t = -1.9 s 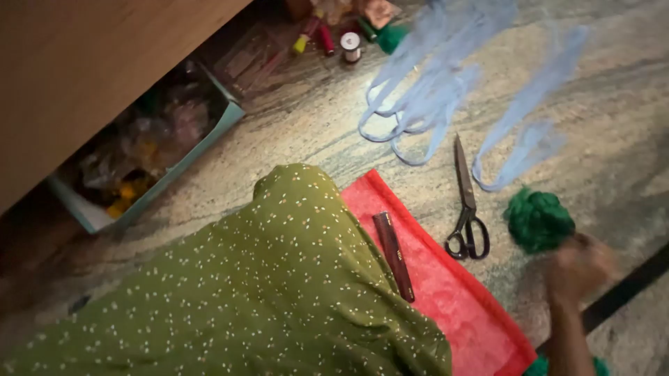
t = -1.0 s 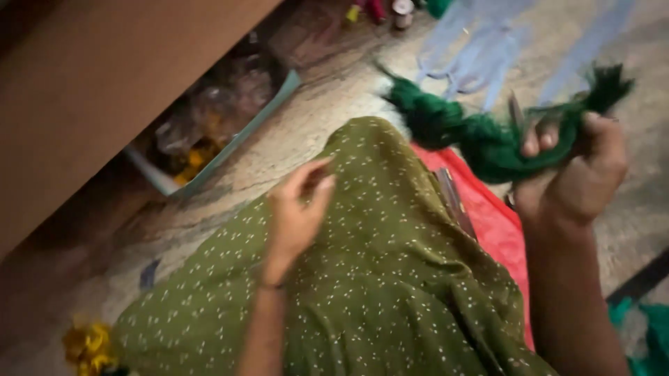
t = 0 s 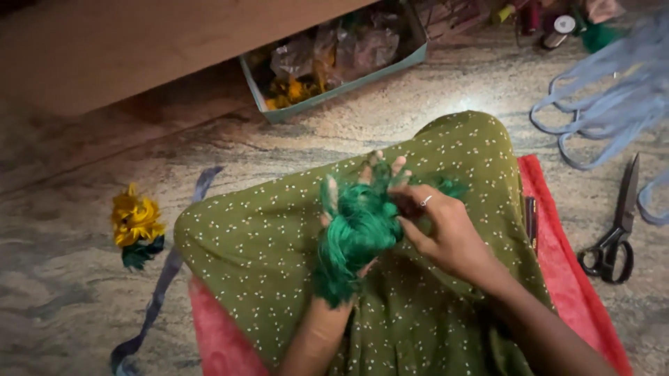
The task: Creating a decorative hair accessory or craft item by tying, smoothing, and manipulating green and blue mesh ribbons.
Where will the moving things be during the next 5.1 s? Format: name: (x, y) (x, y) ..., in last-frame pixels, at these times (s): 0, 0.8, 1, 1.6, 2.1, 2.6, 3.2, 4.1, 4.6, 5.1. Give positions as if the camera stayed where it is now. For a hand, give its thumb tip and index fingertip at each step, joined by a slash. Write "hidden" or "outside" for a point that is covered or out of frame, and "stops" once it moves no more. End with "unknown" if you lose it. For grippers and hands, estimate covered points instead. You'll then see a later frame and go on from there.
green silk thread bundle: (363, 230) (393, 207) (377, 185) (382, 173) (376, 148) (371, 152) (373, 172) (374, 182) (354, 172) (338, 131)
left hand: (328, 175)/(383, 153) (395, 211)/(398, 184) (378, 190)/(373, 165) (368, 164)/(361, 158) (328, 138)/(338, 130) (336, 133)/(347, 127) (340, 139)/(351, 126) (306, 141)/(325, 125) (292, 125)/(300, 114) (317, 112)/(315, 86)
right hand: (402, 221)/(394, 190) (421, 180)/(412, 180) (410, 164)/(397, 143) (397, 158)/(376, 142) (417, 141)/(418, 127) (401, 163)/(393, 137) (405, 185)/(390, 158) (421, 171)/(411, 173) (432, 188)/(464, 199) (408, 158)/(396, 145)

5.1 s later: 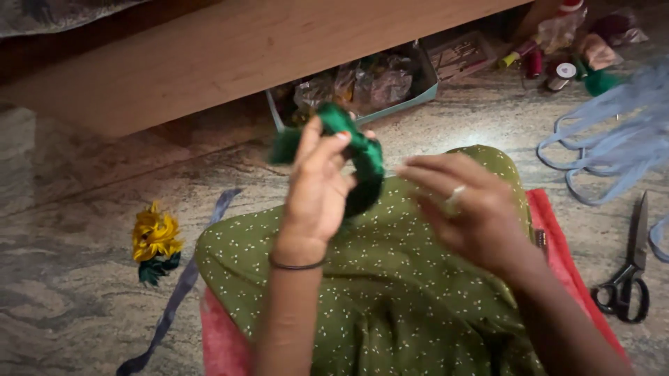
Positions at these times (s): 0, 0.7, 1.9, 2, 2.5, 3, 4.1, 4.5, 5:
green silk thread bundle: (358, 155) (396, 174) (381, 163) (381, 166) (386, 168) (396, 159) (373, 166) (386, 136) (400, 86)
left hand: (339, 137)/(337, 114) (377, 162)/(374, 144) (358, 158)/(354, 153) (357, 154)/(352, 150) (360, 153)/(356, 145) (348, 150)/(347, 121) (369, 156)/(378, 123) (386, 128)/(400, 108) (415, 163)/(427, 78)
right hand: (422, 181)/(411, 169) (419, 162)/(408, 151) (400, 154)/(394, 142) (403, 154)/(400, 141) (408, 164)/(400, 143) (435, 162)/(417, 148) (391, 138)/(387, 144) (391, 86)/(402, 107) (402, 35)/(432, 72)

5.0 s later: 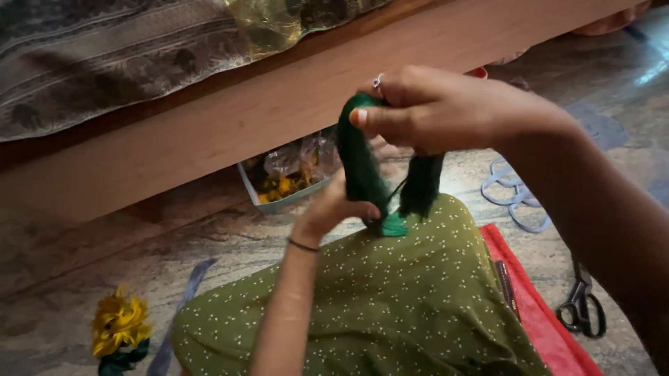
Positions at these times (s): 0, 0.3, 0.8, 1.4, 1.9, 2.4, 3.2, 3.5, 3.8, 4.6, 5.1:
green silk thread bundle: (359, 151) (389, 131) (411, 226) (396, 235) (391, 237) (393, 236) (394, 245) (386, 244) stops
brown comb: (506, 287) (506, 287) (506, 287) (514, 279) (470, 218) (412, 234) (498, 179) (463, 199) (489, 182) (507, 193) (474, 186)
left hand: (379, 209)/(379, 141) (403, 231)/(409, 192) (320, 222)/(322, 220) (299, 245)/(297, 242) (295, 251)/(293, 246) (326, 255)/(324, 247) (313, 279)/(310, 271) (304, 284)/(301, 276) (309, 288)/(309, 278) (304, 297)/(304, 290) (304, 299)/(302, 293)
right hand: (355, 121)/(381, 142) (418, 88)/(425, 112) (495, 209)/(492, 213) (500, 303)/(518, 300) (480, 239)/(479, 234) (464, 210)/(460, 209) (483, 210)/(485, 212) (479, 232)/(473, 216) (478, 221)/(482, 220) (498, 210)/(499, 203) (471, 218)/(471, 214)

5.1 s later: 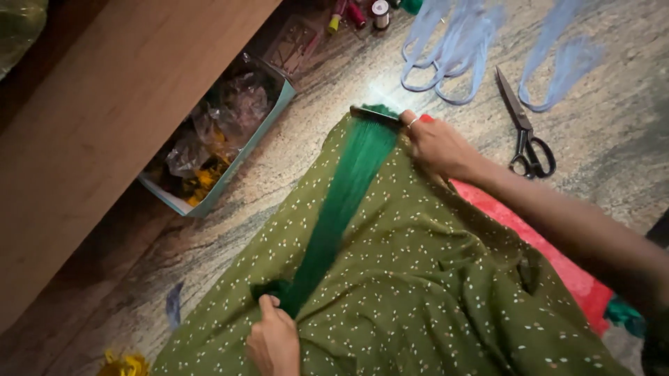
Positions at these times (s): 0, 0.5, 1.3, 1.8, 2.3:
brown comb: (378, 117) (376, 116) (405, 71) (375, 142) (410, 105)
right hand: (400, 144)/(399, 139) (406, 143)/(401, 132) (407, 111)/(405, 106) (413, 138)/(412, 132) (419, 104)/(422, 100)

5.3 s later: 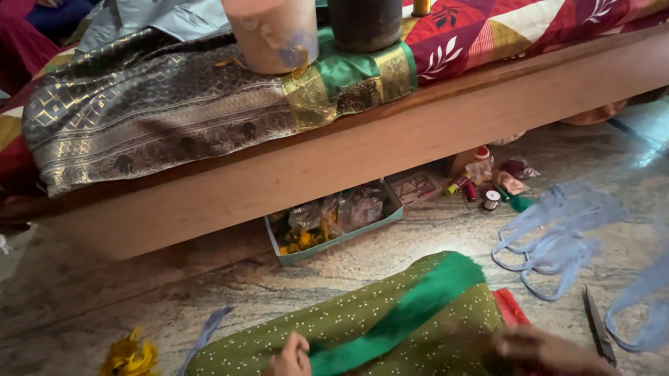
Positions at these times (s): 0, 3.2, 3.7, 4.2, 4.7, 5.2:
green silk thread bundle: (397, 319) hidden hidden (310, 322) (305, 265) (362, 273)

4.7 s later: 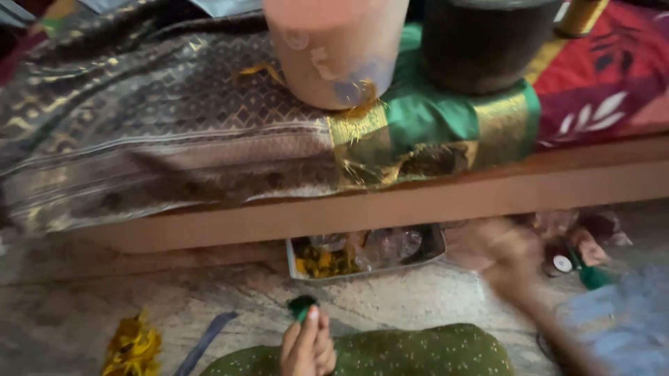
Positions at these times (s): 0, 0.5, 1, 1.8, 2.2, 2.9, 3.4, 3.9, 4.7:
green silk thread bundle: (303, 309) outside outside (413, 367) (418, 362) (413, 360) (413, 353) stops
brown comb: hidden hidden outside (493, 348) (592, 320) (502, 322) (566, 343) (554, 374) (562, 328)
left hand: (312, 311)/(324, 326) (320, 312)/(336, 331) (300, 347)/(308, 356) (297, 361)/(310, 373) (309, 363)/(318, 366) (303, 360)/(311, 363) (305, 357)/(313, 359) (313, 356)/(320, 360) (308, 359)/(318, 364)
right hand: (444, 264)/(439, 251) outside outside/(542, 366) outside (587, 373)/(587, 369) (543, 370)/(544, 359) outside outside outside/(544, 373)

